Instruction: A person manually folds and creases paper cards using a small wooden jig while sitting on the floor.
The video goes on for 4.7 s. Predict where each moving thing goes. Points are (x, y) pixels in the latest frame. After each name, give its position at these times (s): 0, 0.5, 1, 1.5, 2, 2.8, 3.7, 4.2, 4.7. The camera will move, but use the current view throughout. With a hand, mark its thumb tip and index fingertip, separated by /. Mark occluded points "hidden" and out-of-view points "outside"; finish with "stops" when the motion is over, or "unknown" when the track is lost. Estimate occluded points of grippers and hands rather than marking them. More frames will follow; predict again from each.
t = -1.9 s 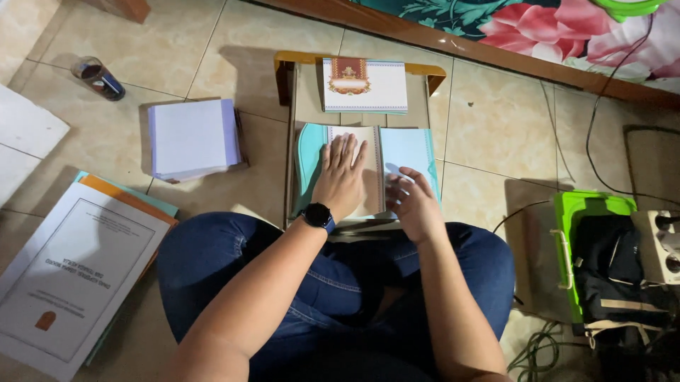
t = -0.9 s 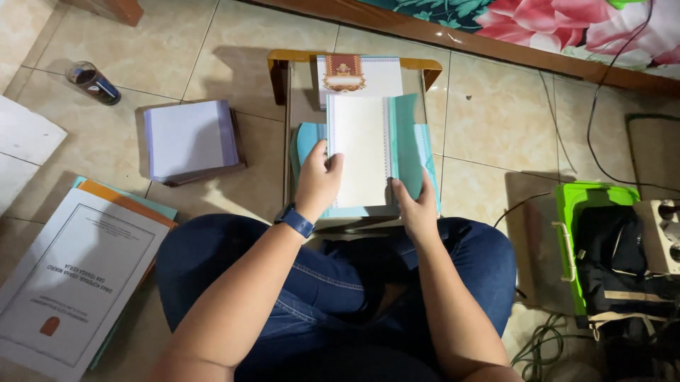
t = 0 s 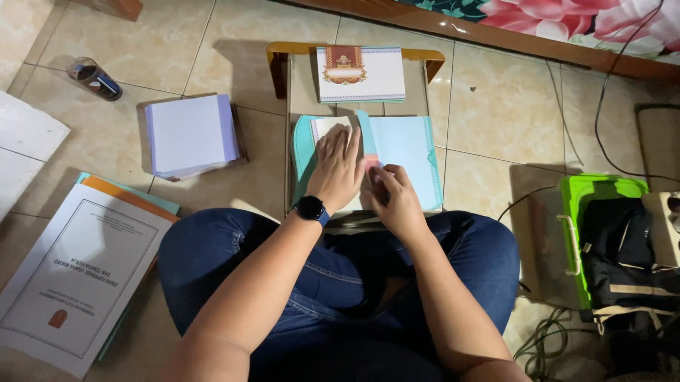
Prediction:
left hand: (365, 157)/(358, 126) (366, 165)/(360, 139) (364, 164)/(359, 137) (358, 165)/(358, 137) (364, 168)/(374, 157) (364, 167)/(372, 166) (362, 165)/(358, 139) stops
right hand: (367, 196)/(375, 169) (373, 167)/(365, 141) (369, 172)/(365, 141) (366, 192)/(369, 158) (399, 197)/(410, 152) (400, 181)/(405, 161) (375, 193)/(370, 163) (363, 149)/(362, 120) (361, 146)/(361, 117)

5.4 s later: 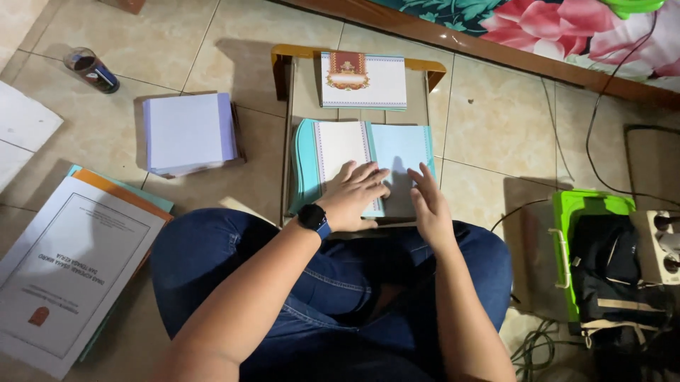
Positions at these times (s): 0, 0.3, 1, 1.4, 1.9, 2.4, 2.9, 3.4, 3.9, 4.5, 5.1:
teal and white invitation card: (346, 168) (348, 165) (382, 128) (376, 87) (366, 93) (367, 91) (369, 86) (372, 84) (374, 86) (367, 78) (367, 78)
left hand: (374, 227)/(384, 192) (369, 208)/(375, 200) (348, 100)/(328, 64) (346, 89)/(322, 50) (353, 119)/(337, 94) (355, 120)/(338, 92) (356, 115)/(345, 93) (364, 81)/(359, 72) (371, 96)/(359, 63) (384, 175)/(385, 158) (387, 186)/(395, 161)
right hand: (414, 193)/(421, 163) (411, 194)/(417, 167) (418, 130)/(422, 119) (406, 88)/(416, 71) (397, 100)/(408, 89) (391, 102)/(405, 87) (374, 119)/(398, 86) (384, 96)/(399, 77) (378, 95)/(391, 67) (437, 176)/(450, 160) (427, 182)/(445, 168)

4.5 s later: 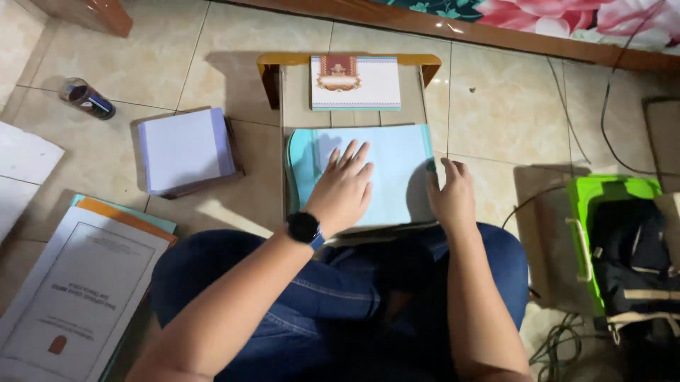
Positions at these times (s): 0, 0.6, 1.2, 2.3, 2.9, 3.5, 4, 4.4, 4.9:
teal and white invitation card: (363, 178) (363, 178) (377, 174) (339, 178) stops
left hand: (369, 184)/(370, 165) (374, 194)/(381, 166) (382, 199)/(377, 169) (349, 172)/(351, 144) (350, 173)/(349, 143) (352, 173)/(351, 143) (338, 166)/(335, 139) stops
right hand: (430, 176)/(442, 158) (418, 185)/(438, 168) (445, 159)/(411, 160) (352, 210)/(364, 173) (352, 210)/(364, 171) (354, 207)/(366, 170) (352, 157)/(356, 126) (368, 201)/(363, 166) (351, 181)/(363, 147)

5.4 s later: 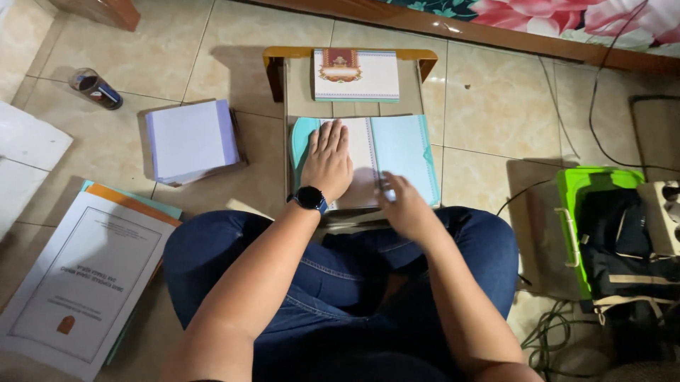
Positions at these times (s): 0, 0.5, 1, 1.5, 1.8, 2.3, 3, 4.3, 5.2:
teal and white invitation card: (346, 162) (353, 162) (363, 118) (362, 160) (355, 162) (347, 163) (349, 164) (355, 163) (349, 168)
left hand: (346, 154)/(344, 127) (355, 160)/(383, 136) (321, 118)/(318, 116) (334, 153)/(327, 114) (363, 160)/(366, 143) (365, 159)/(364, 134) (358, 161)/(359, 136) (368, 164)/(377, 162) (361, 164)/(358, 135)
right hand: (378, 197)/(383, 171) (377, 188)/(380, 172) (403, 163)/(409, 140) (392, 170)/(398, 150) (387, 167)/(395, 149) (375, 174)/(370, 154) (363, 195)/(375, 160) (397, 176)/(388, 178) (374, 173)/(370, 144)

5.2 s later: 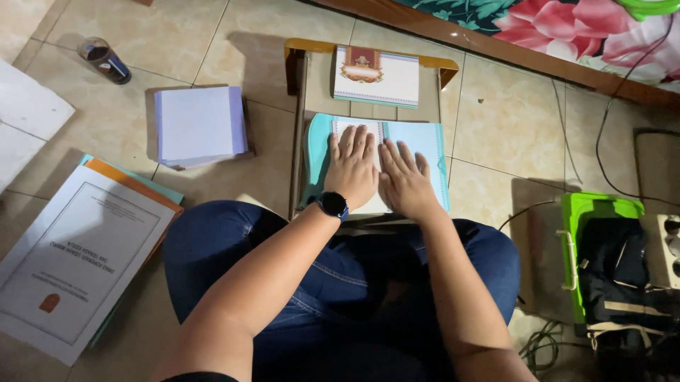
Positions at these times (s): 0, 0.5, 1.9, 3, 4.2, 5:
teal and white invitation card: (359, 167) (361, 167) (362, 168) (389, 79) (379, 81) (377, 72)
left hand: (372, 164)/(371, 135) (370, 164)/(370, 135) (382, 218)/(398, 185) (355, 88)/(352, 55) (360, 111)/(354, 85) (395, 184)/(403, 160)
right hand: (384, 174)/(382, 145) (382, 163)/(384, 135) (426, 163)/(412, 156) (422, 85)/(426, 82) (413, 96)/(415, 84) (452, 174)/(453, 165)

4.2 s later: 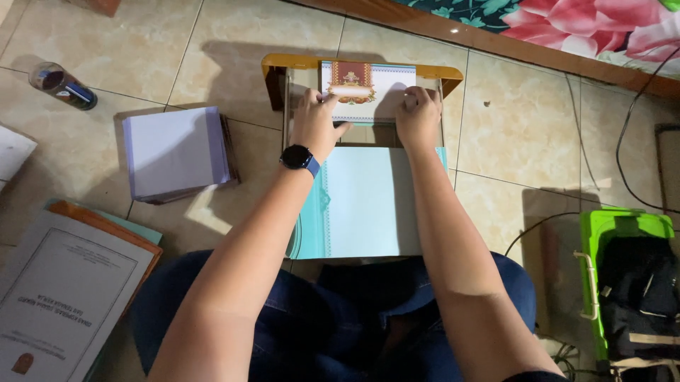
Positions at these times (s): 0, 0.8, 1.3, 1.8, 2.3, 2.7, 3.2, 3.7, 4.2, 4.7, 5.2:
teal and white invitation card: (364, 202) (364, 202) (364, 202) (364, 202) (364, 202) (364, 202) (382, 217) (387, 220) (357, 220) (354, 215) (338, 213)
left hand: (347, 127)/(339, 98) (387, 217)/(395, 189) (389, 216)/(390, 187) (387, 213)/(384, 186) (385, 213)/(382, 186) (383, 209)/(380, 184) (382, 207)/(381, 187) (380, 213)/(382, 188) (325, 153)/(328, 129) (368, 196)/(369, 166) (366, 195)/(367, 166)
right hand: (406, 107)/(408, 93) (451, 198)/(452, 187) (436, 204)/(446, 185) (441, 207)/(457, 186) (427, 209)/(445, 189) (434, 207)/(449, 187) (439, 203)/(441, 202) (421, 213)/(391, 191) (371, 237)/(373, 205) (374, 233)/(372, 203) (370, 222)/(374, 186)

